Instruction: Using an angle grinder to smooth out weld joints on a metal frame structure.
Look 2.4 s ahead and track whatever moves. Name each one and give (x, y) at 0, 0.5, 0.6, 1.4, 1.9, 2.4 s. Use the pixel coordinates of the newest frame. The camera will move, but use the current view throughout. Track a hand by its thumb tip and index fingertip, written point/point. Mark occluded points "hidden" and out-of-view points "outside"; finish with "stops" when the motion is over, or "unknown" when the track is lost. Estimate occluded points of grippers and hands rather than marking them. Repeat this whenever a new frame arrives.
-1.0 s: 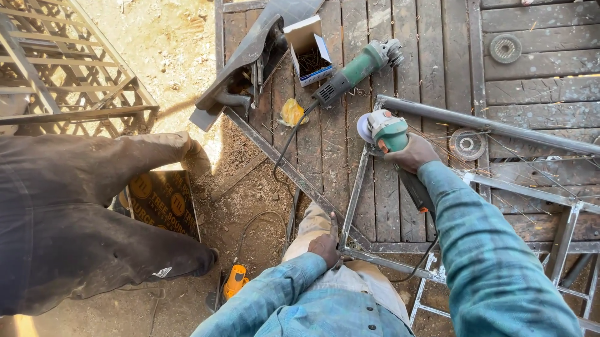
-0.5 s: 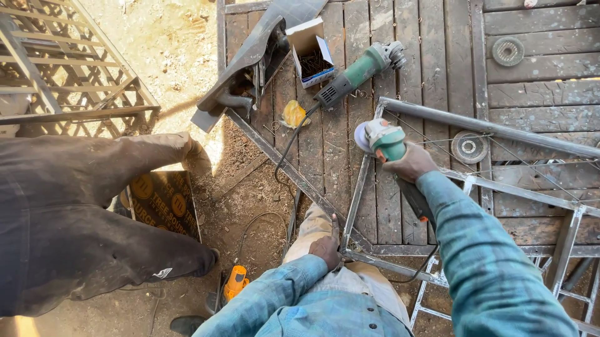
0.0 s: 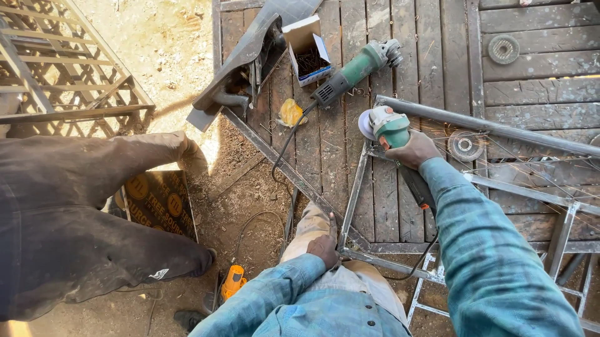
green and white angle grinder with black handle: (399, 147) (393, 145) (395, 143) (388, 157) (389, 161) (395, 239)
left hand: (338, 254)/(331, 216) (342, 252)/(333, 234) (342, 252)/(333, 239) (340, 253)/(331, 225) (339, 254)/(331, 229) (340, 254)/(329, 252)
right hand: (387, 156)/(400, 143) (380, 154)/(393, 140) (382, 152)/(395, 139) (375, 167)/(389, 151) (372, 173)/(387, 157) (382, 249)/(397, 231)

